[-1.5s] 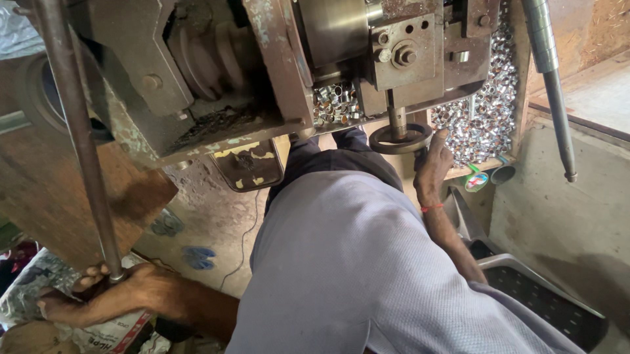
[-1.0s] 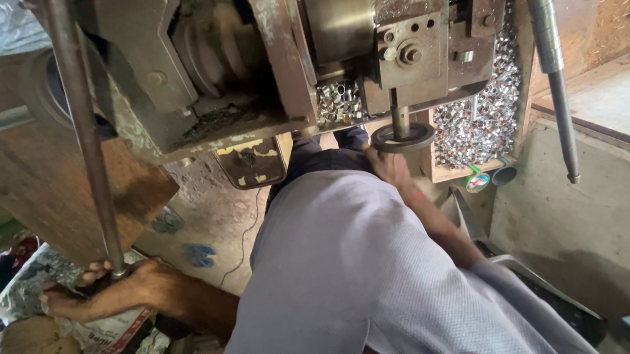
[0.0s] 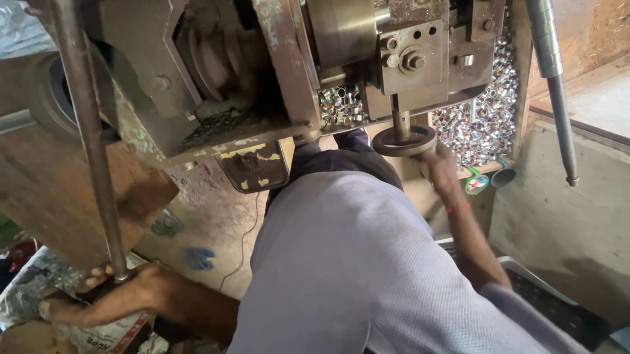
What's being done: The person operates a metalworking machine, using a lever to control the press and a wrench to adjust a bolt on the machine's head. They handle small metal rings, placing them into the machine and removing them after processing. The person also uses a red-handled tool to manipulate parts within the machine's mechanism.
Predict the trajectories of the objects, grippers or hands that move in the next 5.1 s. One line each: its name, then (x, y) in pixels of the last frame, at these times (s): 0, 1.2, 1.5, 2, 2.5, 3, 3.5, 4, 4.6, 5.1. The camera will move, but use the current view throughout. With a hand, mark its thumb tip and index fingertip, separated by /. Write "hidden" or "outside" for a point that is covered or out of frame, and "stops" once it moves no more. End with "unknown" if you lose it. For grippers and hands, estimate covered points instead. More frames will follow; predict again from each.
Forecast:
right hand: (411, 149)/(409, 137) (415, 144)/(403, 158) (404, 139)/(401, 142) (397, 145)/(391, 138) (394, 144)/(392, 138) (446, 132)/(420, 149) (404, 147)/(401, 152) (390, 161)/(393, 165) (402, 158)/(404, 139) (426, 141)/(407, 150)

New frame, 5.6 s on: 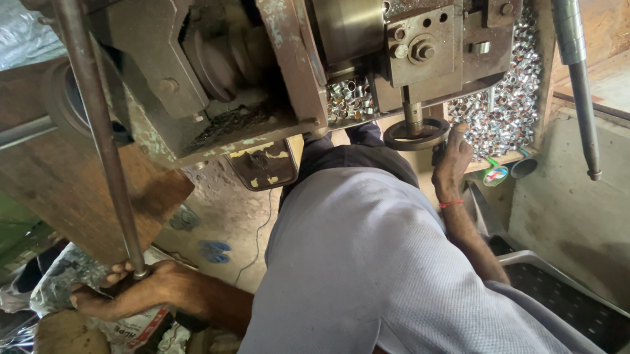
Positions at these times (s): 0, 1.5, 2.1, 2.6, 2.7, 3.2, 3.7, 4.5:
right hand: (462, 126)/(437, 149) (397, 141)/(395, 142) (469, 124)/(437, 144) (407, 138)/(409, 139) (424, 138)/(422, 138) (409, 143)/(400, 133) (399, 138)/(400, 139) (460, 125)/(437, 146)

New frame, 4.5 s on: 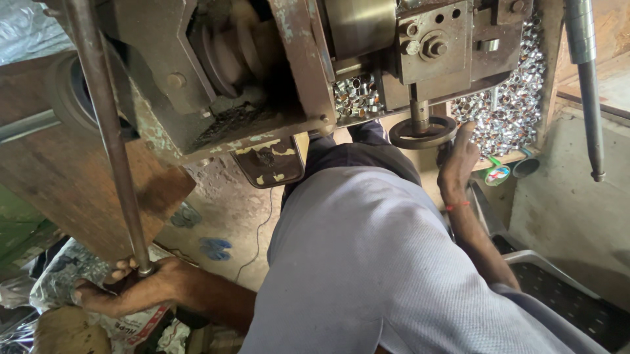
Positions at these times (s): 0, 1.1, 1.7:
right hand: (467, 126)/(442, 146) (408, 149)/(407, 142) (462, 123)/(433, 129)

